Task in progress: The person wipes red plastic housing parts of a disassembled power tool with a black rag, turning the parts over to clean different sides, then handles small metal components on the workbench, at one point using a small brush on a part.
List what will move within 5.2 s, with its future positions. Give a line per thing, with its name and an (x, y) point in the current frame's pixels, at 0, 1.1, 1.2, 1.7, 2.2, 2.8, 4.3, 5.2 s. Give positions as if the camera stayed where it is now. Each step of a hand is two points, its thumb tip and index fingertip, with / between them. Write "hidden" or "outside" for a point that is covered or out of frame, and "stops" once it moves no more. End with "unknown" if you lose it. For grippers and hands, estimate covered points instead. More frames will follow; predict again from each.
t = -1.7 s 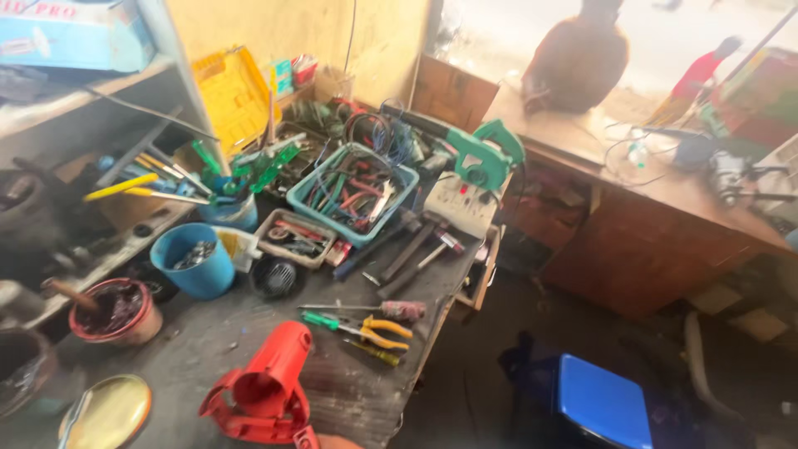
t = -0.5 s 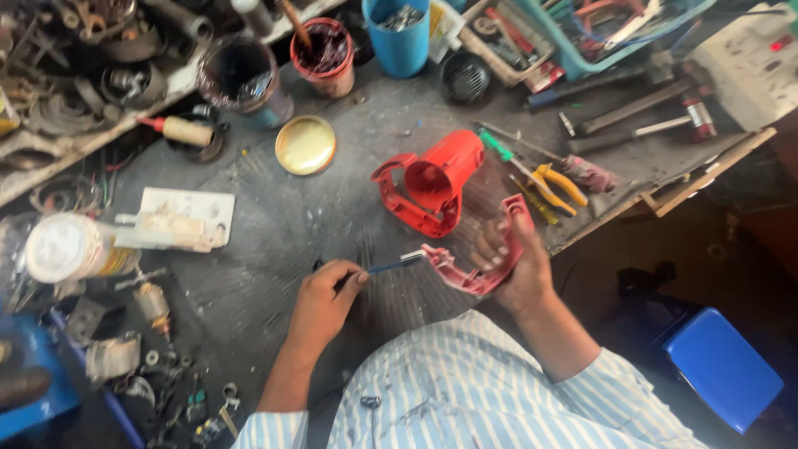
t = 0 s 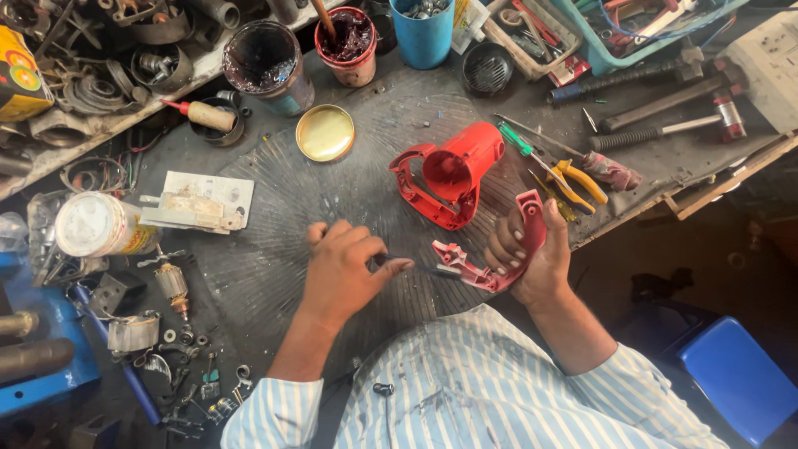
red plastic handle cover: (509, 274) (505, 285) (505, 290) (486, 293) (470, 300) (474, 303) (458, 307) (460, 303)
blue toothbrush: (414, 267) (410, 282) (417, 283) (401, 267) (383, 259) (384, 279) (360, 272) (416, 296)
left hand: (415, 269)/(384, 261) (406, 284)/(373, 281) (405, 284)/(374, 280) (399, 275)/(369, 281) (387, 270)/(358, 279) (376, 285)/(346, 279) (361, 284)/(334, 286) (407, 297)/(388, 308)
right hand: (558, 202)/(524, 239) (551, 232)/(517, 263) (552, 237)/(516, 267) (528, 291)/(501, 301) (502, 313)/(485, 315) (516, 268)/(487, 290) (500, 303)/(476, 315) (491, 323)/(469, 305)

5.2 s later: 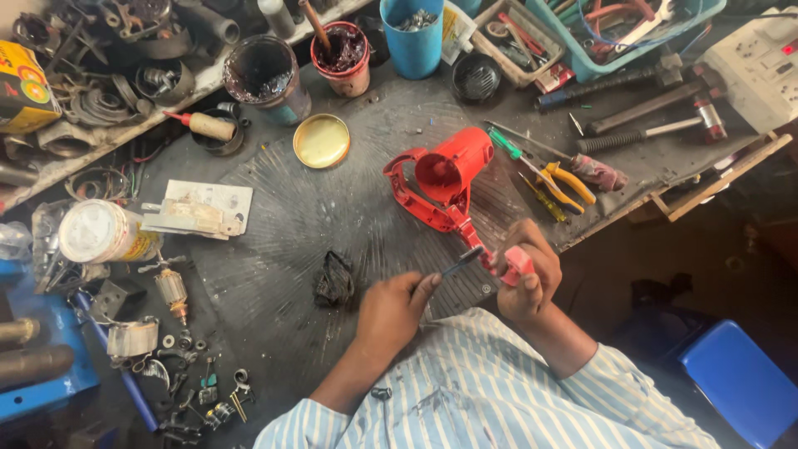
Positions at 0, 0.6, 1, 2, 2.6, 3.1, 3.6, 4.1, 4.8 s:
red plastic handle cover: (496, 266) (501, 275) (515, 261) (468, 267) (388, 266) (391, 247) (390, 249) (387, 251) (386, 255)
blue toothbrush: (444, 273) (445, 265) (434, 265) (367, 266) (335, 284) (337, 297) (346, 305) stops
left hand: (436, 273)/(416, 289) (443, 276)/(421, 299) (428, 274)/(405, 286) (362, 273)/(345, 280) (326, 319)/(329, 282) (317, 324)/(331, 291) (328, 346)/(341, 300) stops
right hand: (534, 277)/(504, 271) (537, 277)/(505, 272) (565, 230)/(526, 240) (504, 239)/(473, 241) (394, 316)/(390, 279) (402, 267)/(394, 243) (392, 261)/(391, 241) (391, 265)/(391, 247) (390, 268)/(389, 249)

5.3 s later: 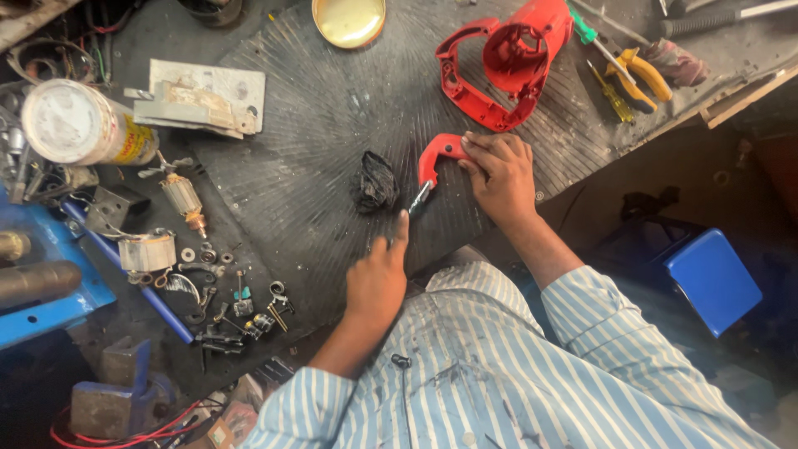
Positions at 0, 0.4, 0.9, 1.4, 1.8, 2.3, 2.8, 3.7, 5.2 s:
red plastic handle cover: (459, 148) (458, 148) (457, 147) (453, 145) (448, 145) (451, 144) (457, 145) (452, 140) (484, 125)
blue toothbrush: (409, 212) (409, 196) (409, 198) (405, 197) (408, 179) (405, 164) (374, 219) (381, 207) (364, 8)
left hand: (390, 252)/(401, 208) (399, 244)/(403, 196) (401, 249)/(403, 200) (399, 248)/(399, 199) (404, 229)/(400, 183) (397, 212)/(396, 169) (370, 248)/(365, 211) (376, 240)/(374, 206) (370, 39)/outside
right hand: (461, 163)/(463, 142) (462, 164)/(464, 142) (461, 162)/(463, 139) (458, 159)/(459, 137) (451, 158)/(452, 136) (454, 159)/(456, 138) (462, 161)/(474, 128) (460, 187)/(468, 162) (482, 186)/(509, 113)

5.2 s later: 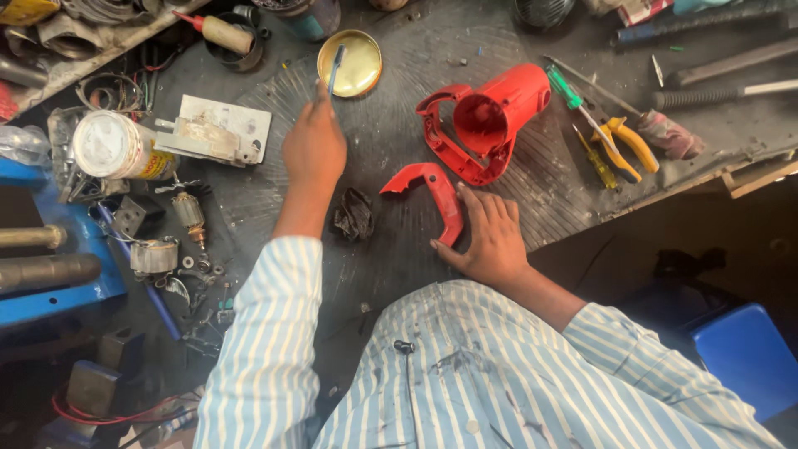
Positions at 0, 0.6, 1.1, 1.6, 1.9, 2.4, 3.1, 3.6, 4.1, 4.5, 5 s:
blue toothbrush: (330, 85) (356, 101) (368, 135) (415, 222) (426, 235) (405, 214) (412, 228) (419, 240) (405, 219) (418, 234) (400, 200)
left hand: (335, 110)/(321, 60) (355, 118)/(356, 83) (369, 155)/(376, 116) (392, 245)/(415, 219) (394, 247)/(419, 222) (390, 239)/(404, 215) (397, 246)/(407, 232) (397, 240)/(408, 227) (399, 230)/(404, 213) (405, 227)/(408, 222) (405, 222)/(405, 206)
right hand: (436, 247)/(463, 183) (435, 256)/(457, 196) (440, 258)/(450, 232) (436, 254)/(449, 241) stops

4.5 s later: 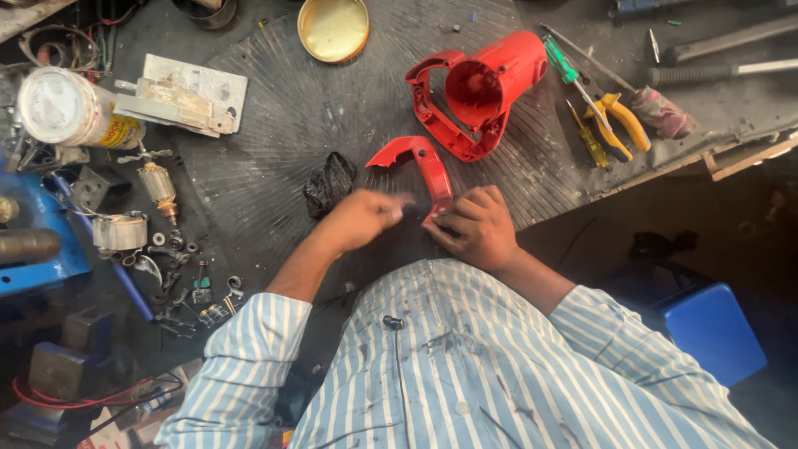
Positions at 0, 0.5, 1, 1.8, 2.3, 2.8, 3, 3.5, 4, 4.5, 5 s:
red plastic handle cover: (431, 167) (429, 164) (426, 167) (429, 183) (430, 187) (431, 185) (431, 185) (438, 174) (441, 172) (409, 206) (400, 212)
blue toothbrush: (409, 207) (392, 171) (392, 140) (371, 175) (394, 207) (400, 202) (398, 198) (400, 194) (398, 189) (330, 190) (377, 232)
left hand: (396, 199)/(399, 194) (397, 194)/(397, 178) (380, 162)/(375, 135) (371, 190)/(373, 175) (370, 224)/(387, 192) (387, 228)/(389, 186) (390, 230)/(393, 189) (391, 225)/(396, 183) (390, 222)/(397, 178) (335, 212)/(312, 180) (361, 262)/(378, 225)
right hand: (427, 229)/(438, 221) (427, 224)/(438, 219) (428, 212)/(445, 177) (423, 211)/(438, 176) (428, 209)/(429, 179) (430, 208)/(428, 178) (430, 207)/(428, 178) (433, 196)/(433, 166) (438, 188)/(433, 165) (425, 233)/(427, 218) (406, 236)/(413, 205)

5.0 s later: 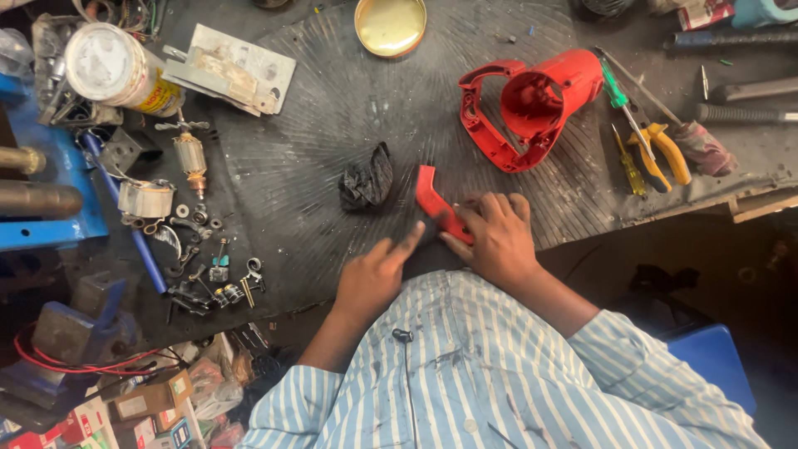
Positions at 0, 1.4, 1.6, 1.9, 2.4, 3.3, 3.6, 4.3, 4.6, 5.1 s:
red plastic handle cover: (444, 215) (438, 214) (427, 216) (410, 234) (391, 245) (388, 237) (388, 237) (441, 216) (482, 205) (449, 212)
blue toothbrush: (418, 232) (422, 190) (427, 178) (409, 196) (368, 206) (219, 179) (219, 179) (219, 179) hidden hidden
black rag: (365, 181) (365, 181) (365, 181) (365, 181) (365, 181) (386, 248) (349, 269) (420, 202) (413, 166) (381, 160)
left hand: (396, 260)/(421, 225) (385, 229)/(398, 186) (385, 221)/(396, 179) (368, 234)/(379, 193) (306, 261)/(320, 224) (317, 258)/(323, 257) (261, 243)/(280, 247) (422, 236)/(421, 212) (446, 203)/(420, 197) (435, 201)/(406, 198)
right hand: (447, 239)/(458, 209) (434, 234)/(449, 210) (422, 237)/(434, 213) (405, 253)/(419, 227) (381, 262)/(396, 231) (359, 276)/(368, 255) (353, 309)/(363, 287) (436, 247)/(438, 228) (442, 244)/(444, 231) (445, 244)/(448, 226)

